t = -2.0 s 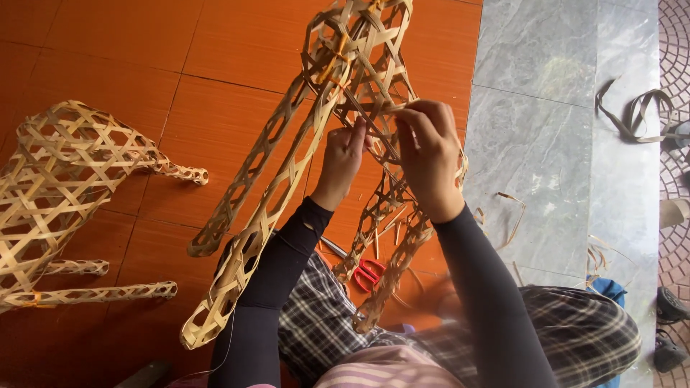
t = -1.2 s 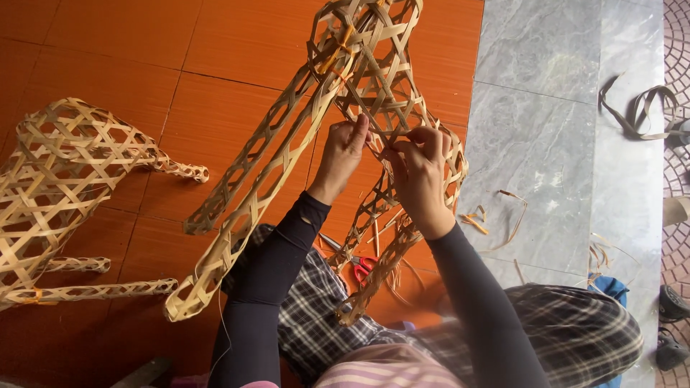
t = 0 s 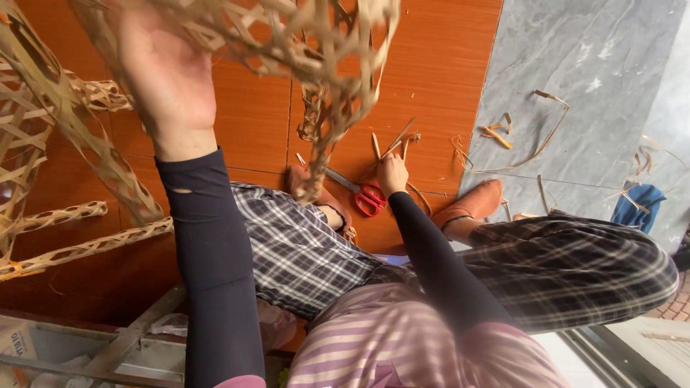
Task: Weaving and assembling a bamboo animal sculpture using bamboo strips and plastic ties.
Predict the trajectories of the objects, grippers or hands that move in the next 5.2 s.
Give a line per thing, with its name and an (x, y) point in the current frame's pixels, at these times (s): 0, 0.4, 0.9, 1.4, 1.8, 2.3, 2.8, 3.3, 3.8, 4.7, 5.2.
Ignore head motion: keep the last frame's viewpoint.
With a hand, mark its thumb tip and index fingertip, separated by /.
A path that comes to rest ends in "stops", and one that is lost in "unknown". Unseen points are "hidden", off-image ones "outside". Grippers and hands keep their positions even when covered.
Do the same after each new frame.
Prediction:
woven bamboo animal sculpture: (286, 27) (278, 31) (250, 94) (286, 95) (316, 118) (332, 103) (343, 97) (332, 98) (336, 93) (339, 87) (331, 78)
short bamboo strip: (376, 148) hidden hidden hidden hidden hidden hidden hidden (369, 153) (356, 143) (366, 162)
left hand: (139, 11)/outside (115, 7)/(145, 25) (123, 48)/(150, 49) (188, 20)/(223, 10) (275, 52)/(287, 38) (271, 67)/(277, 53) (317, 136)/(304, 89) (320, 140)/(313, 87) (323, 135)/(306, 81) (323, 128)/(315, 87) (316, 127)/(315, 98)
right hand: (379, 162)/(384, 162) (391, 166)/(392, 163) (400, 121)/(407, 127) (449, 122)/(447, 127) (368, 169)/(371, 137) (386, 178)/(392, 127) (363, 158)/(379, 123) (348, 172)/(361, 132) (390, 145)/(394, 129) (390, 142)/(382, 127) (390, 155)/(381, 142)

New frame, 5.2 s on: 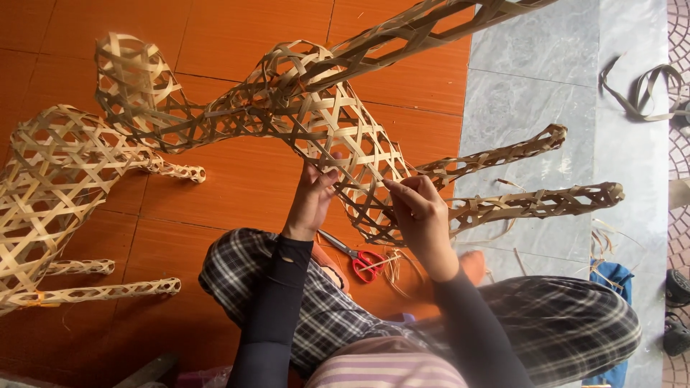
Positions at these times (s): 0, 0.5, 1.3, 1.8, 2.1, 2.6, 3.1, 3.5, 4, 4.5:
short bamboo strip: (379, 180) (377, 179) (369, 171) (369, 165) (367, 171) (369, 162) hidden hidden hidden hidden
left hand: (334, 175)/(332, 158) (333, 176)/(330, 161) (335, 179)/(328, 158) (343, 177)/(320, 140) (341, 179)/(323, 146) (345, 176)/(325, 141) (345, 179)/(318, 145) (346, 177)/(339, 158) (331, 176)/(326, 178) (341, 184)/(337, 165)
right hand: (393, 193)/(386, 181) (389, 191)/(382, 182) (396, 196)/(376, 171) (400, 201)/(375, 165) (394, 199)/(372, 169) (399, 191)/(376, 161) (394, 180)/(394, 176) (390, 175)/(390, 170) (388, 176)/(390, 173) (389, 184)/(387, 183)

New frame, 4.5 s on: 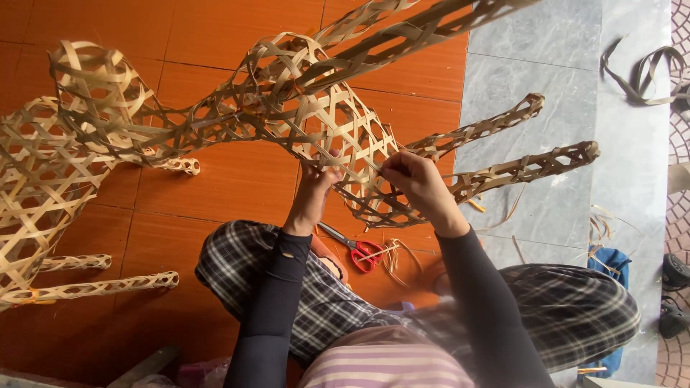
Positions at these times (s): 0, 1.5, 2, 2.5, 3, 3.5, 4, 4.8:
woven bamboo animal sculpture: (334, 129) (335, 131) (338, 130) (342, 134) (344, 136) (346, 137) (353, 149) (355, 157)
left hand: (335, 175)/(332, 155) (329, 175)/(329, 158) (334, 177)/(332, 158) (341, 179)/(340, 162) (342, 176)/(326, 146) (345, 180)/(331, 156) (347, 181)/(332, 157) (350, 194)/(343, 186)
right hand: (384, 173)/(383, 173) (374, 180)/(375, 174) (374, 175)/(377, 170) (375, 165)/(380, 161) (364, 163)/(369, 155) (372, 158)/(375, 156) (397, 149)/(394, 146) (380, 177)/(385, 170)

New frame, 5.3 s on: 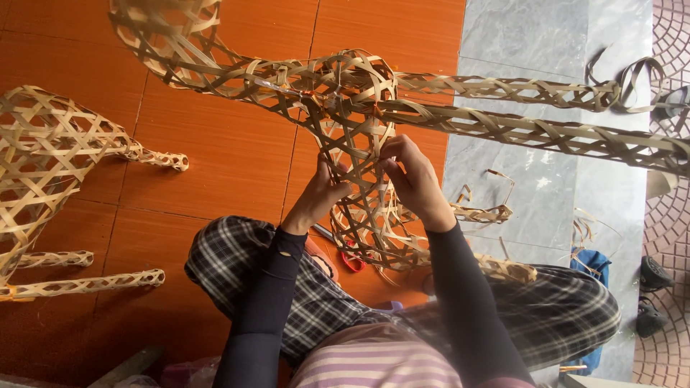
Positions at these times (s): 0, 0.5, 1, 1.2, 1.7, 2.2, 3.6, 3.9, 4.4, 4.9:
woven bamboo animal sculpture: (358, 153) (361, 155) (359, 154) (359, 152) (357, 148) (355, 147) (356, 148) (358, 148) (353, 139) (322, 128)
left hand: (350, 187)/(345, 169) (351, 186)/(339, 164) (352, 185)/(338, 163) (353, 186)/(338, 163) (353, 182)/(338, 158) (350, 181)/(338, 160) (349, 190)/(341, 173) (353, 180)/(335, 157) (347, 177)/(331, 157) (321, 147)/(293, 123)
right hand: (384, 161)/(384, 156) (383, 146)/(382, 145) (389, 153)/(389, 155) (388, 153)/(389, 151) (384, 151)/(386, 146) (383, 149)/(380, 142) (384, 148)/(389, 151) (380, 142)/(384, 145) (381, 148)/(382, 163) (382, 241)/(377, 238)

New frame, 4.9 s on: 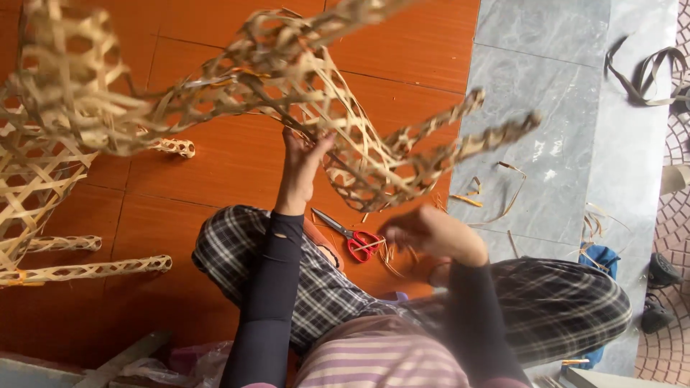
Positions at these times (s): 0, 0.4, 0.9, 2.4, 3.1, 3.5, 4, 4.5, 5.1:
woven bamboo animal sculpture: (329, 119) (331, 117) (393, 79) (384, 101) (371, 98) (350, 128) (345, 166) (347, 159) (372, 112)
left hand: (328, 138)/(300, 113) (312, 131)/(303, 121) (296, 131)/(266, 105) (303, 121)/(304, 115) (294, 114)/(296, 106) (279, 144)/(279, 128) (286, 143)/(284, 126) (283, 154)/(281, 135) (288, 159)/(298, 148)
right hand: (388, 235)/(383, 232) (429, 158)/(447, 132) (426, 163)/(430, 146) (413, 144)/(420, 136) (424, 143)/(427, 132) (435, 114)/(433, 104) (423, 107)/(418, 103) (430, 121)/(427, 115) (414, 179)/(414, 173)

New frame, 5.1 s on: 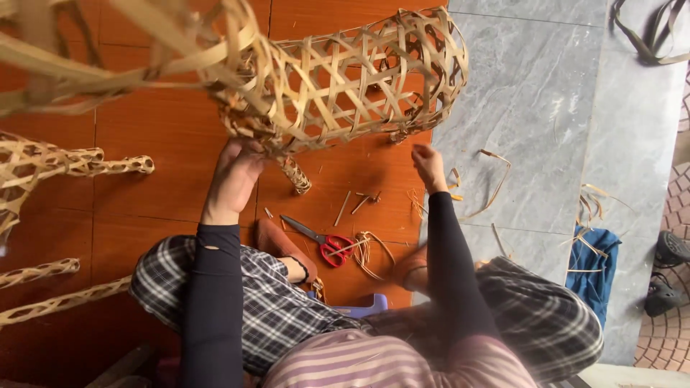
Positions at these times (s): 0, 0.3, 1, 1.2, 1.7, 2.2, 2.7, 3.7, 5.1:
woven bamboo animal sculpture: (350, 86) (363, 84) (378, 91) (369, 91) (357, 95) (351, 93) (356, 102) (359, 102) (327, 129)
left hand: (260, 147)/(270, 133) (308, 178)/(299, 166) (307, 165)/(300, 166) (295, 158)/(290, 154) (280, 153)/(264, 137) (278, 156)/(270, 143) (241, 85)/(249, 89) (213, 92)/(226, 70) (339, 189)/(359, 141)
right hand: (412, 151)/(412, 143) (409, 134)/(419, 120) (409, 146)/(428, 125) (406, 148)/(412, 141) (396, 177)/(408, 157) (394, 161)/(397, 156) (401, 162)/(404, 156) (399, 163)/(402, 155) (411, 131)/(409, 129)

